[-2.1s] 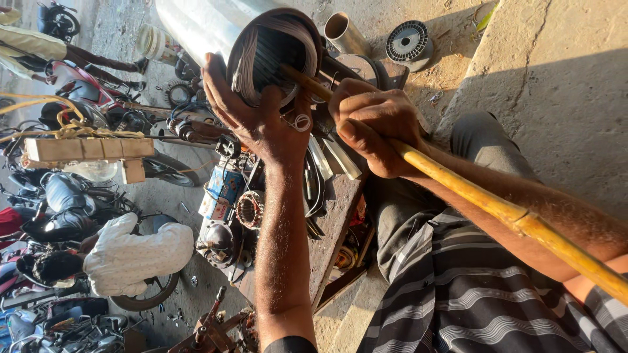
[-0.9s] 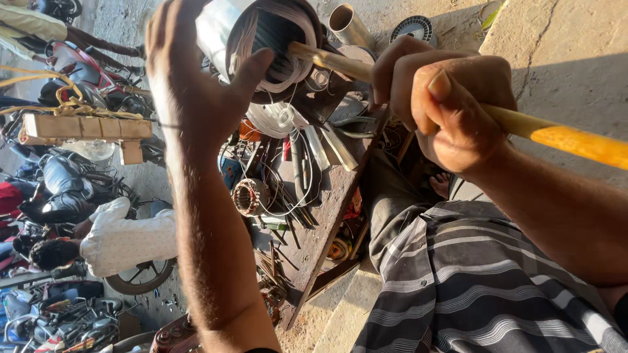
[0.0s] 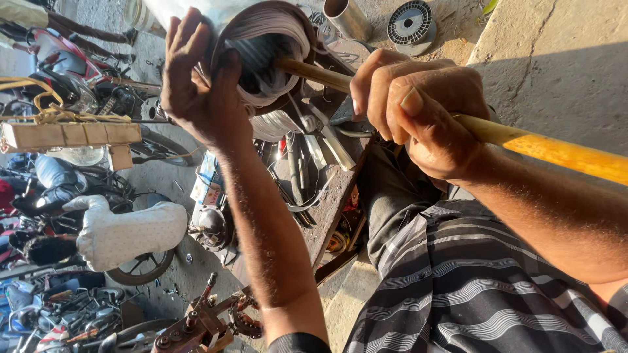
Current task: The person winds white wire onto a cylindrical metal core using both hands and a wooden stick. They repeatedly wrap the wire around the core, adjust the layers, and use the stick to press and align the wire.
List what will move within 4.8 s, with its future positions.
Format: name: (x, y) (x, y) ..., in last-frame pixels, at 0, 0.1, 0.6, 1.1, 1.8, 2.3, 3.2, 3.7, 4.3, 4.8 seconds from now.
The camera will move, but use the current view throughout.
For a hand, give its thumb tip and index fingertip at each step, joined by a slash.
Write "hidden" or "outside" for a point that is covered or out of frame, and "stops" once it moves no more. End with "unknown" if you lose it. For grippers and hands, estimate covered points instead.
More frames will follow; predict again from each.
long yellow bamboo stick: (471, 129) (460, 132) (424, 156) (456, 111) (322, 212) (303, 166) (313, 161) (311, 150) (318, 156) (318, 156)
cylindrical metal stator with white windings: (240, 37) (237, 37) (233, 41) (236, 38) hidden hidden hidden hidden hidden (244, 55)
thin wooden slot wedge: hidden hidden hidden hidden hidden hidden (306, 205) (305, 204) (310, 210) (317, 218)
left hand: (232, 51)/(207, 28) (232, 62)/(209, 52) (230, 78)/(208, 69) (242, 83)/(210, 67) (271, 209)/(267, 204) (310, 216)/(298, 222) (308, 213)/(307, 216) (303, 206)/(301, 209) (321, 238)/(323, 240) (319, 255)/(322, 252)
right hand: (413, 95)/(421, 140) (401, 98)/(415, 144) (355, 114)/(375, 144) (376, 78)/(356, 86) (362, 194)/(371, 194) (369, 178)/(385, 173) (326, 142)/(327, 135) (347, 182)/(352, 180) (356, 182)/(355, 180) (316, 228)/(310, 222)

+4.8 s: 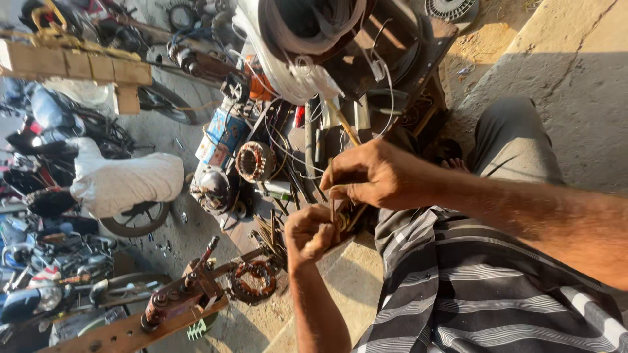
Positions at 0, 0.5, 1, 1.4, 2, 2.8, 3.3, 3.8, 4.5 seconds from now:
cylindrical metal stator with white windings: (299, 10) (299, 10) (299, 10) (299, 10) outside outside outside (268, 1) outside
thin wooden slot wedge: (332, 189) (378, 58) (336, 40) (335, 35) (325, 32) (315, 46) (317, 40) (305, 45) hidden
left hand: (328, 228)/(330, 224) (344, 121)/(337, 110) (341, 94)/(328, 80) (346, 91)/(338, 81) (279, 48)/outside (275, 39)/outside (264, 45)/outside (265, 41)/outside (359, 147)/(337, 137)
right hand: (333, 197)/(327, 191) (374, 61)/(388, 63) (360, 79)/(356, 64) (349, 87)/(348, 60) (336, 70)/(353, 74) (332, 66)/(343, 75) (325, 60)/(345, 78) (314, 58)/(325, 68) (392, 212)/(390, 203)

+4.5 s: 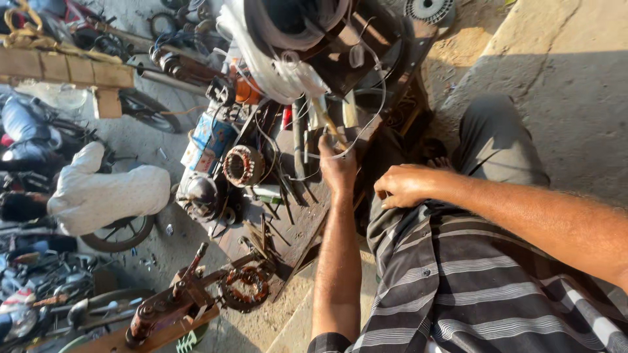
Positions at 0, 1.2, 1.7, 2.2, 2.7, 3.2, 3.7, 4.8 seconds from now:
long yellow bamboo stick: (325, 116) (401, 100) (467, 44) (413, 64) (217, 97) (251, 88) (288, 105) (308, 155)
cylindrical metal stator with white windings: (289, 12) (289, 12) (289, 12) (289, 12) (289, 12) outside (247, 2) outside
loose white wire strand: (368, 127) (368, 127) (368, 127) (368, 127) (335, 89) (298, 47) (313, 53) (323, 72)
left hand: (348, 145)/(326, 136) (336, 152)/(291, 125) (429, 172)/(410, 181) (335, 150)/(347, 143) (292, 72)/(277, 63) (288, 60)/(283, 37) (308, 67)/(302, 47) (308, 51)/(302, 35)
right hand: (385, 207)/(382, 198) outside/(473, 37) outside outside (312, 76)/(317, 60) (304, 73)/(307, 56) (324, 75)/(346, 87) (345, 103)/(340, 86)

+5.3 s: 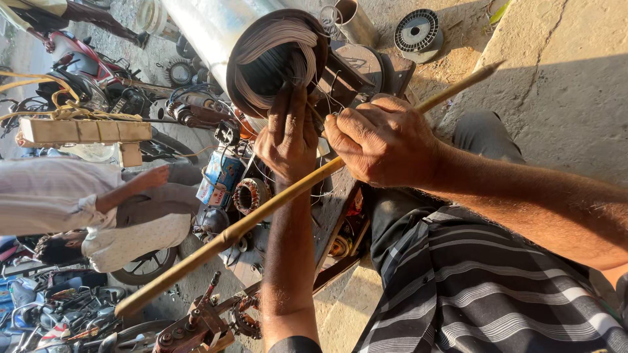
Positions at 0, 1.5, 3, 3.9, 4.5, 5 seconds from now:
long yellow bamboo stick: (299, 186) (259, 189) (229, 142) (459, 73) (450, 135) (451, 123)
cylindrical metal stator with white windings: (247, 44) (245, 39) (237, 54) (253, 65) stops
loose white wire strand: (319, 112) (320, 92) (347, 161) stops
left hand: (306, 97)/(300, 84) (309, 98)/(292, 85) (303, 113)/(283, 92) (317, 94)/(225, 59) (317, 97)/(228, 63) (316, 99)/(230, 58)
right hand: (335, 136)/(333, 123) (316, 139)/(323, 126) (323, 138)/(328, 137) (320, 52)/(328, 70) (331, 71)/(310, 47) (333, 61)/(321, 46)

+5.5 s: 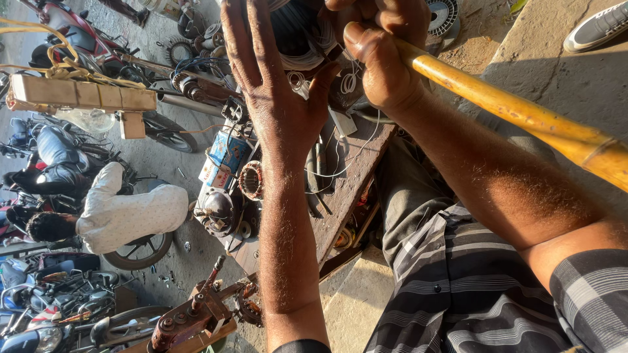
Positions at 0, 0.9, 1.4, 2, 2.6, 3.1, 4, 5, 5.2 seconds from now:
long yellow bamboo stick: (486, 98) (482, 107) (462, 133) (480, 145) (497, 121) (512, 95) (511, 101) (491, 4) (493, 1)
cylindrical metal stator with white windings: (283, 18) (280, 11) (258, 5) (274, 17) (259, 17) (246, 20) (263, 14) (254, 19) (254, 19)
loose white wire strand: (376, 127) (376, 127) (376, 127) (376, 127) (376, 127) (376, 127) (376, 127) (331, 102) (314, 94)
left hand: (337, 71)/(256, 21) (337, 77)/(257, 23) (322, 53)/(244, 17) (316, 49)/(231, 48) (295, 44)/(212, 50) (285, 60)/(214, 47) (291, 41)/(241, 32) (334, 98)/(318, 100) (307, 95)/(302, 99)
right hand: (362, 28)/outside (360, 23)/(333, 24) (321, 45)/(315, 48) (336, 52)/(323, 56) (363, 39)/(345, 46) (408, 27)/(379, 53) (415, 44)/(392, 55) outside/(404, 39) outside/(408, 37)

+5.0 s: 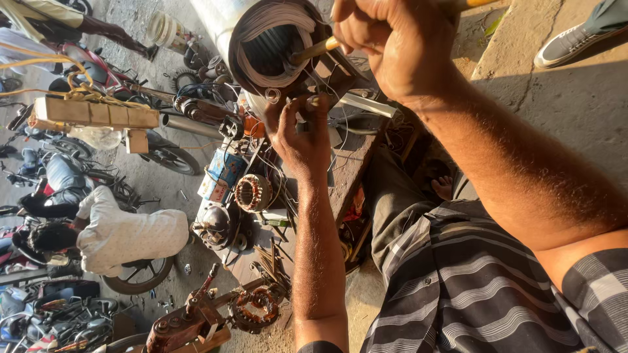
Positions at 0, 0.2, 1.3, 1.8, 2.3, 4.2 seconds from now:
long yellow bamboo stick: (442, 8) (444, 5) (458, 8) (393, 85) (257, 147) (305, 144)
cylindrical metal stator with white windings: (253, 31) (253, 31) (253, 31) (253, 31) (253, 31) outside
loose white wire strand: (319, 98) (304, 91) (292, 94) (289, 124) (347, 152) (347, 152)
rotating metal stator stand: (332, 76) (332, 76) (332, 76) (332, 76) (332, 76) (369, 17)
large coil of white wire: hidden (269, 95) (269, 95) (269, 95) (269, 95) (301, 78)
left hand: (324, 98)/(310, 100) (299, 95)/(295, 99) (288, 96)/(287, 109) (272, 137)/(279, 139) (329, 244)/(327, 237) (194, 27)/(176, 8)
right hand: outside/(375, 37) outside/(378, 36) outside/(390, 35) outside/(417, 42) (331, 243)/(333, 228) outside

